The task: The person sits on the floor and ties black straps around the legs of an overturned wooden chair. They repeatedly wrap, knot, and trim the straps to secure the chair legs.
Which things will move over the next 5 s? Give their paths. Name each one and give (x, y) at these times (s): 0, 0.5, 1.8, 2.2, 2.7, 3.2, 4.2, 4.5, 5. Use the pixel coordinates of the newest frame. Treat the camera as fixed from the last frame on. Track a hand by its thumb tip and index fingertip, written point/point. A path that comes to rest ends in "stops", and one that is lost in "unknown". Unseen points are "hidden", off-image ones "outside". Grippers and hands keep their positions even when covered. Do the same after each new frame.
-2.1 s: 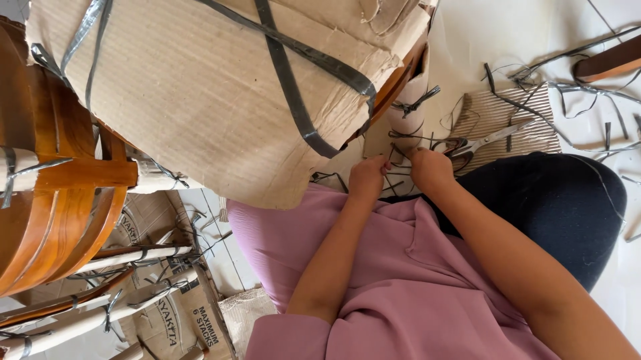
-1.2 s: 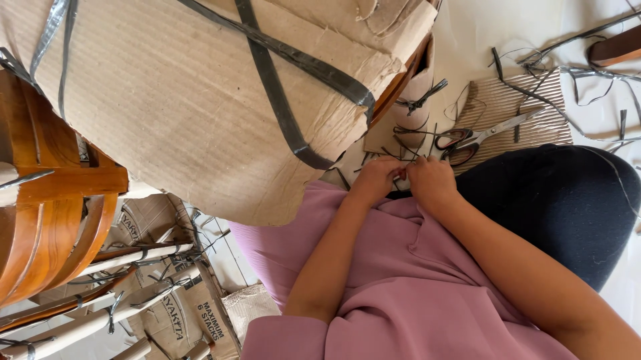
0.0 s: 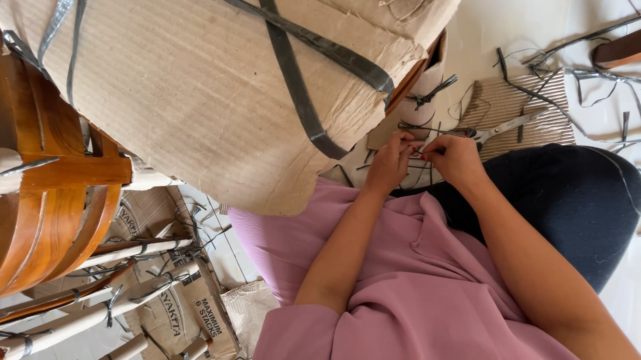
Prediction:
thin black tying strap: (420, 146) (415, 143) (415, 137) (417, 135) (420, 137) (421, 134) (427, 136) stops
left hand: (415, 146)/(413, 139) (410, 149)/(401, 135) (392, 145)/(378, 150) (406, 147)/(399, 140) (417, 149)/(416, 146) (417, 147)/(418, 144) (431, 134)/(429, 139) (434, 137)/(430, 138) (434, 139)/(430, 138)
right hand: (427, 154)/(426, 150) (419, 148)/(416, 149) (441, 124)/(441, 129) (436, 123)/(434, 129) (435, 118)/(431, 125) (437, 115)/(433, 120) (436, 146)/(436, 146) (435, 152)/(435, 149) (437, 152)/(437, 145)

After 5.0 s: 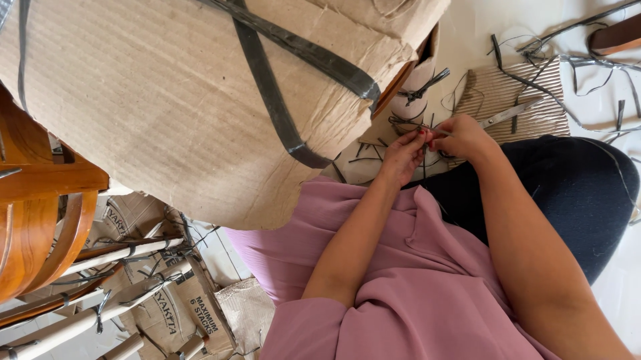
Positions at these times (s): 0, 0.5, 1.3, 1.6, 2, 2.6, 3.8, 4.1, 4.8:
wooden chair wrapped in cardboard: (218, 86) (218, 86) (218, 86) (218, 86) (218, 86) (218, 86) (218, 86) (218, 86) (213, 56)
thin black tying strap: (423, 129) (416, 127) (418, 128) (418, 127) (415, 128) (414, 126) (405, 137) stops
left hand: (429, 130)/(424, 129) (430, 131)/(421, 131) (426, 137)/(418, 133) (423, 137)/(417, 134) (421, 135)/(418, 134) (418, 138)/(414, 135) (402, 155)/(401, 145) (397, 154)/(391, 143) (374, 133)/(364, 133)
right hand: (432, 143)/(432, 136) (432, 127)/(429, 123) (423, 125)/(426, 127) (423, 126)/(424, 130) (424, 122)/(425, 129) (428, 123)/(428, 126) (443, 123)/(479, 117) (434, 136)/(462, 111) (390, 121)/(407, 93)

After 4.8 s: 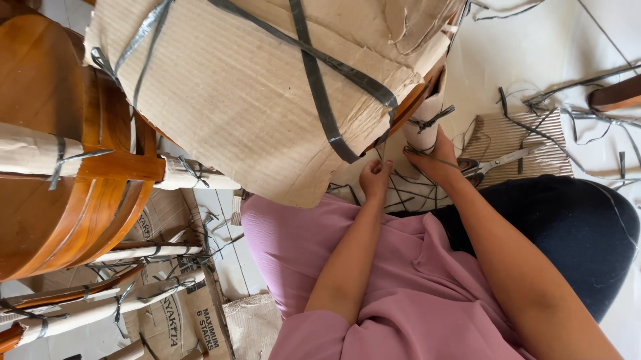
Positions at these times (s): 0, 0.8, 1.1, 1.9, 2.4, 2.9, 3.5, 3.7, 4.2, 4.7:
wooden chair wrapped in cardboard: (275, 75) (287, 80) (287, 74) (281, 59) (280, 66) (280, 77) (271, 69) stops
long folded cardboard strip: (395, 150) (392, 161) (400, 160) (398, 168) (385, 169) (390, 199) (400, 191) (410, 186) (494, 117) (471, 140)
left hand: (390, 163)/(381, 163) (382, 169)/(372, 174) (396, 160)/(381, 166) (388, 191)/(380, 199) (375, 200)/(378, 203) (398, 237)/(401, 242) (415, 223)/(424, 233) (425, 200)/(439, 213) (479, 218)/(481, 213) (341, 196)/(322, 180)
right hand: (405, 149)/(421, 126) (411, 146)/(425, 130) (408, 145)/(424, 127) (400, 143)/(417, 125) (403, 146)/(418, 128) (397, 150)/(416, 133) (430, 208)/(421, 140) (443, 198)/(420, 136) (509, 118)/(516, 106) (392, 154)/(433, 98)

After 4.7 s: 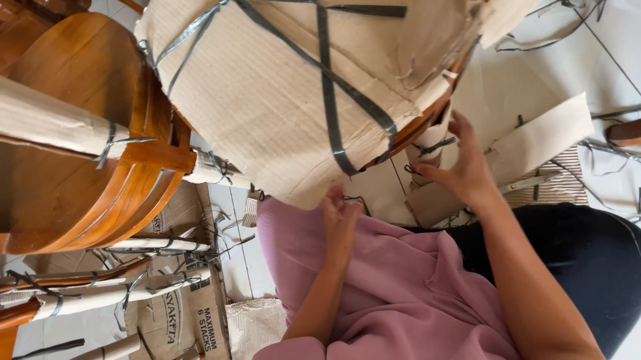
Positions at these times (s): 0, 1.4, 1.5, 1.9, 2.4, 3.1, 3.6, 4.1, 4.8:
wooden chair wrapped in cardboard: (319, 70) (390, 36) (388, 23) (383, 17) (374, 4) (338, 7) (333, 5) (334, 15) (338, 27)
left hand: (360, 203)/(342, 187) (306, 129)/(285, 108) (306, 120)/(283, 97) (301, 107)/(273, 86) (345, 158)/(330, 115) (348, 174)/(290, 153) (388, 201)/(364, 183) (344, 172)/(312, 162) (332, 162)/(306, 150)
right hand: (416, 166)/(459, 116) (409, 157)/(419, 148) (404, 155)/(412, 146) (384, 144)/(399, 130) (361, 150)/(369, 129) (346, 183)/(348, 156) (406, 145)/(409, 133) (423, 69)/(438, 54) (438, 106)/(458, 98)

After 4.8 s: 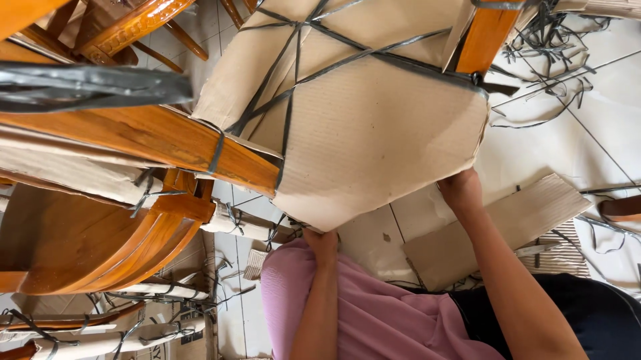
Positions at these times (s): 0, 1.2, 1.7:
wooden chair wrapped in cardboard: (351, 100) (374, 98) (377, 89)
left hand: (338, 216)/(315, 203) (324, 187)/(305, 180) (319, 189)/(286, 176)
right hand: (439, 172)/(457, 166) (434, 208)/(464, 205) (434, 202)/(465, 199)

